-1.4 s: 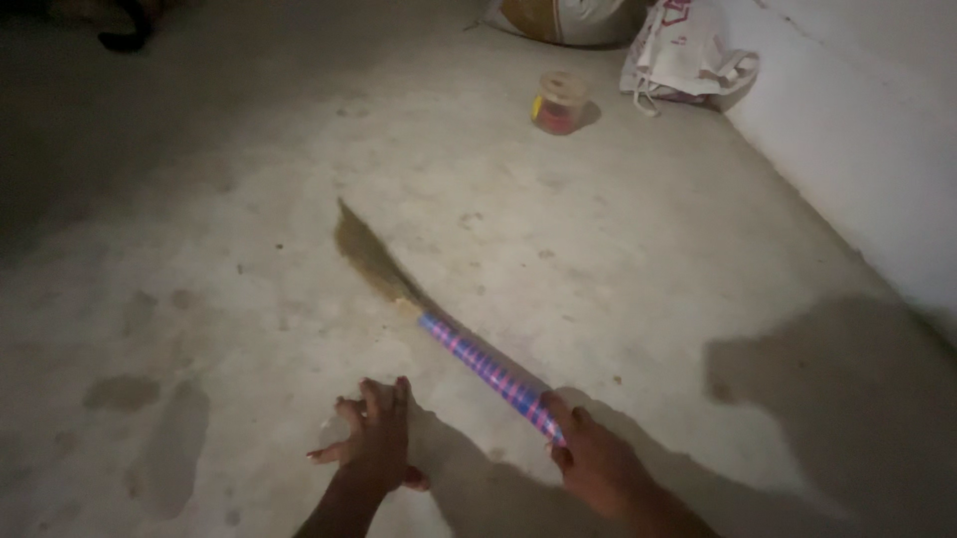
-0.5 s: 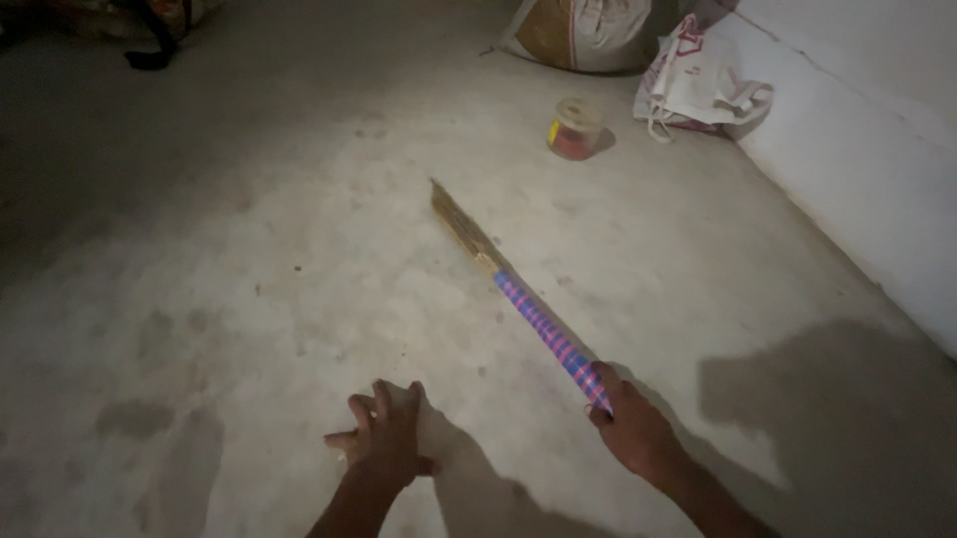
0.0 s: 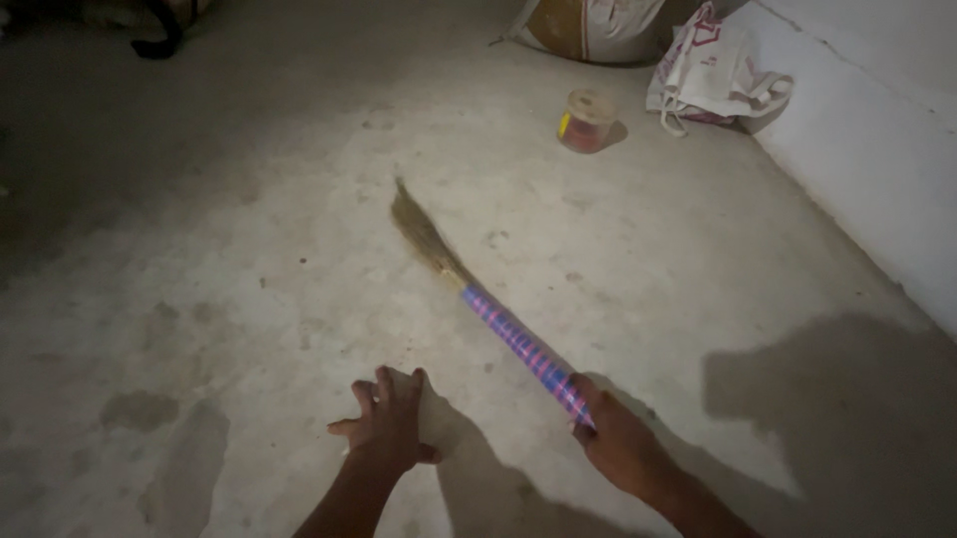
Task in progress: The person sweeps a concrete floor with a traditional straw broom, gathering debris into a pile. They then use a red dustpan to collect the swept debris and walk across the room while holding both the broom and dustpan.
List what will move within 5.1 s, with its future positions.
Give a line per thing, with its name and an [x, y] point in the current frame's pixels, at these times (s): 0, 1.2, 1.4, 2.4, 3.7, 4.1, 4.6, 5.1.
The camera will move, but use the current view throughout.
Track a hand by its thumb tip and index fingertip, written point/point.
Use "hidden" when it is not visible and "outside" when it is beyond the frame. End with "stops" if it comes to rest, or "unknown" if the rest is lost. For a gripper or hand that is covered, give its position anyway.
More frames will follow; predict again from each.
straw broom with purple plaid handle: [484, 306] [460, 280] [469, 272] [371, 370] [335, 350] [328, 400] [349, 342] [332, 375]
left hand: [441, 466]/[419, 371] [417, 445]/[382, 362] [413, 444]/[367, 360] [395, 447]/[354, 371] [335, 476]/[290, 402] [326, 481]/[286, 409] [284, 435]/[277, 419] [287, 494]/[258, 414]
right hand: [574, 424]/[574, 375] [553, 392]/[555, 347] [546, 378]/[548, 338] [513, 460]/[493, 409] [477, 433]/[453, 387] [478, 447]/[465, 418] [467, 403]/[459, 378] [454, 420]/[447, 397]

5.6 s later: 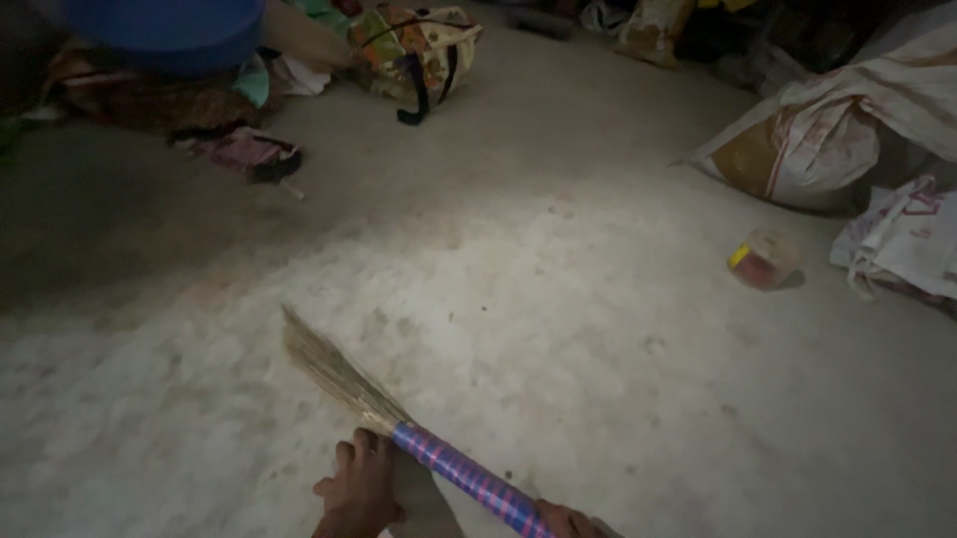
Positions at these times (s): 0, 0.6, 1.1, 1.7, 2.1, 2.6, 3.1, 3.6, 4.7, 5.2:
straw broom with purple plaid handle: [423, 447] [445, 468] [445, 468] [445, 468] [445, 468] [445, 468] [445, 468] [445, 468] [445, 432] [506, 377]
left hand: [402, 522]/[389, 438] [423, 429]/[402, 379] [470, 346]/[439, 282] [585, 284]/[585, 266] [697, 326]/[709, 283] [893, 321]/[884, 214] [799, 329]/[783, 235] [579, 386]/[550, 316] [431, 467]/[413, 406] [432, 474]/[417, 422]
right hand: [536, 529]/[535, 497] [519, 464]/[517, 435] [510, 328]/[519, 304] [596, 289]/[603, 268] [723, 293]/[736, 275] outside [874, 279]/[890, 262] [599, 381]/[604, 358] [509, 509]/[512, 468] [554, 465]/[565, 418]

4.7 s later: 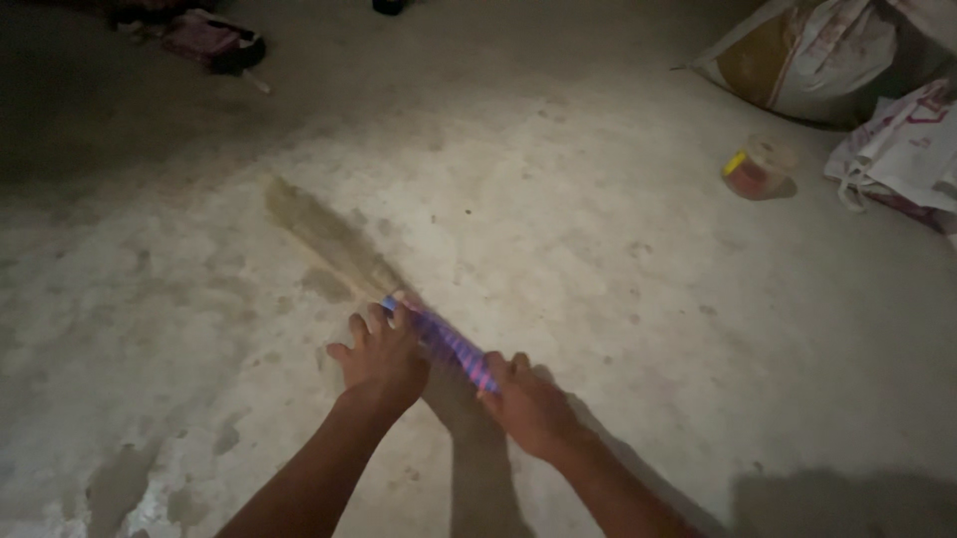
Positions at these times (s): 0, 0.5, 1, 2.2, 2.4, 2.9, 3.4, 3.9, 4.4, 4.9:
straw broom with purple plaid handle: [428, 330] [488, 277] [477, 290] [462, 270] [464, 268] [377, 310] [359, 308] [382, 255] [318, 335] [318, 366]
left hand: [413, 360]/[395, 305] [414, 365]/[399, 319] [389, 361]/[371, 312] [353, 363]/[334, 303] [348, 366]/[325, 302] [337, 338]/[313, 274] [320, 345]/[288, 271] [289, 340]/[264, 264] [293, 327]/[253, 266] [285, 347]/[252, 269]
right hand: [489, 397]/[493, 362] [532, 358]/[544, 316] [525, 371]/[531, 325] [514, 355]/[522, 307] [507, 349]/[516, 303] [454, 387]/[446, 335] [441, 380]/[426, 324] [427, 323]/[431, 278] [383, 388]/[365, 337] [394, 421]/[374, 365]

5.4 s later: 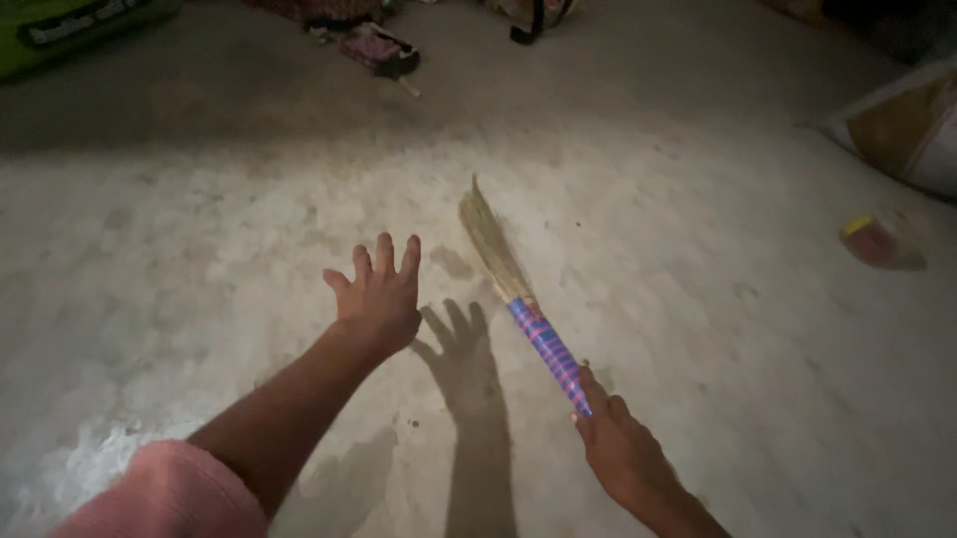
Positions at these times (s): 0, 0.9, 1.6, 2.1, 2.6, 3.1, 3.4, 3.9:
straw broom with purple plaid handle: [534, 323] [500, 355] [572, 393] [512, 388] [448, 400] [544, 405] [509, 399] [426, 484]
left hand: [405, 314]/[409, 239] [426, 310]/[439, 228] [414, 331]/[440, 245] [407, 321]/[440, 247] [374, 337]/[393, 258] [357, 344]/[382, 270] [397, 355]/[419, 276] [412, 392]/[442, 303]
right hand: [578, 419]/[588, 371] [562, 459]/[563, 400] [615, 515]/[627, 456] [538, 515]/[558, 455] [492, 535]/[505, 469] outside/[585, 497] outside/[548, 480] outside

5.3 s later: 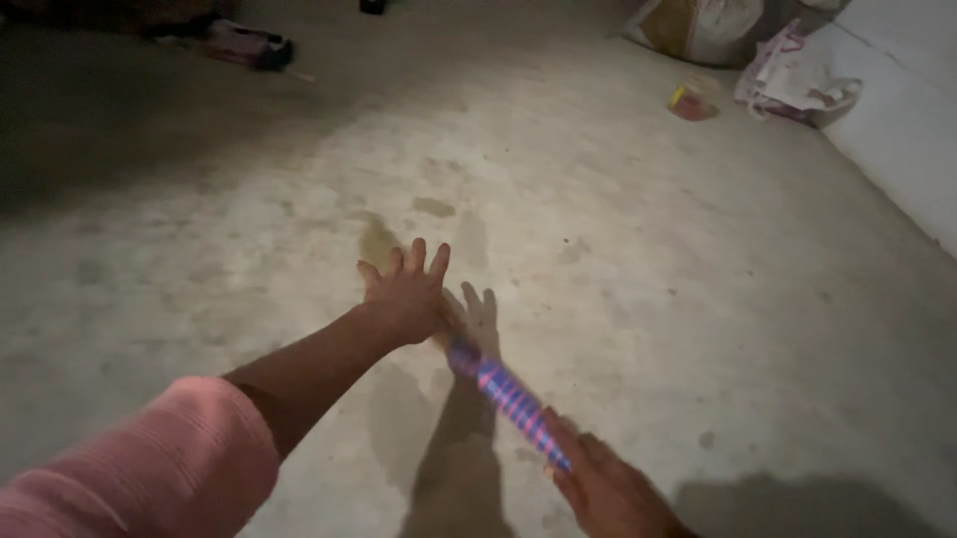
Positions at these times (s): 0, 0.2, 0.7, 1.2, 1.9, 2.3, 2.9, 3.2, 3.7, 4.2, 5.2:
straw broom with purple plaid handle: [481, 369] [515, 319] [424, 366] [467, 295] [421, 308] [419, 292] [432, 259] [387, 302] [431, 215] [401, 240] [404, 200]
left hand: [428, 312]/[441, 242] [414, 319]/[424, 244] [395, 320]/[398, 249] [395, 293]/[391, 231] [400, 306]/[367, 234] [367, 288]/[351, 225] [350, 289]/[337, 230] [355, 286]/[332, 227] [340, 269]/[327, 218] [330, 268]/[311, 218] [331, 271]/[306, 224]
right hand: [556, 473]/[552, 411] [563, 421]/[572, 368] [504, 449]/[494, 389] [531, 373]/[533, 325] [492, 383]/[485, 337] [494, 360]/[483, 313] [484, 326]/[486, 285] [455, 362]/[446, 314] [480, 283]/[486, 245] [459, 307]/[458, 267] [454, 259]/[456, 225]

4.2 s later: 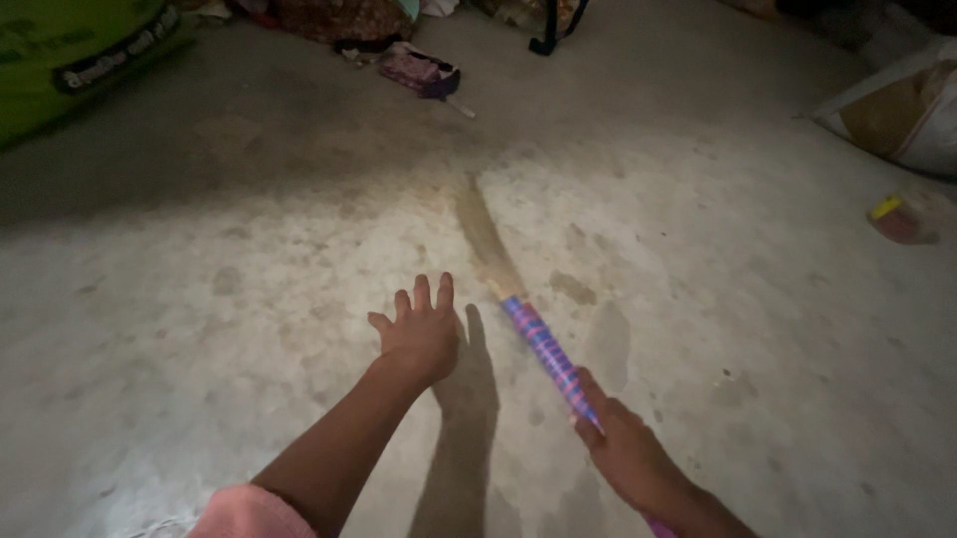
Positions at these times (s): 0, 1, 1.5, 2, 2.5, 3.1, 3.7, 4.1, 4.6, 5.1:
straw broom with purple plaid handle: [528, 321] [540, 275] [471, 345] [512, 258] [477, 253] [434, 321] [503, 324] [459, 365] [502, 373] [524, 392]
left hand: [447, 335]/[442, 274] [445, 335]/[434, 277] [449, 329]/[425, 267] [442, 314]/[423, 255] [430, 304]/[413, 248] [393, 323]/[384, 277] [393, 335]/[391, 289] [391, 350]/[397, 295] [417, 362]/[412, 303] [420, 371]/[420, 313]
right hand: [577, 423]/[585, 371] [582, 360]/[592, 317] [537, 425]/[529, 369] [563, 348]/[567, 301] [531, 327]/[528, 285] [509, 393]/[499, 344] [563, 422]/[564, 370] [537, 470]/[525, 409] [567, 488]/[569, 431] [586, 517]/[592, 457]

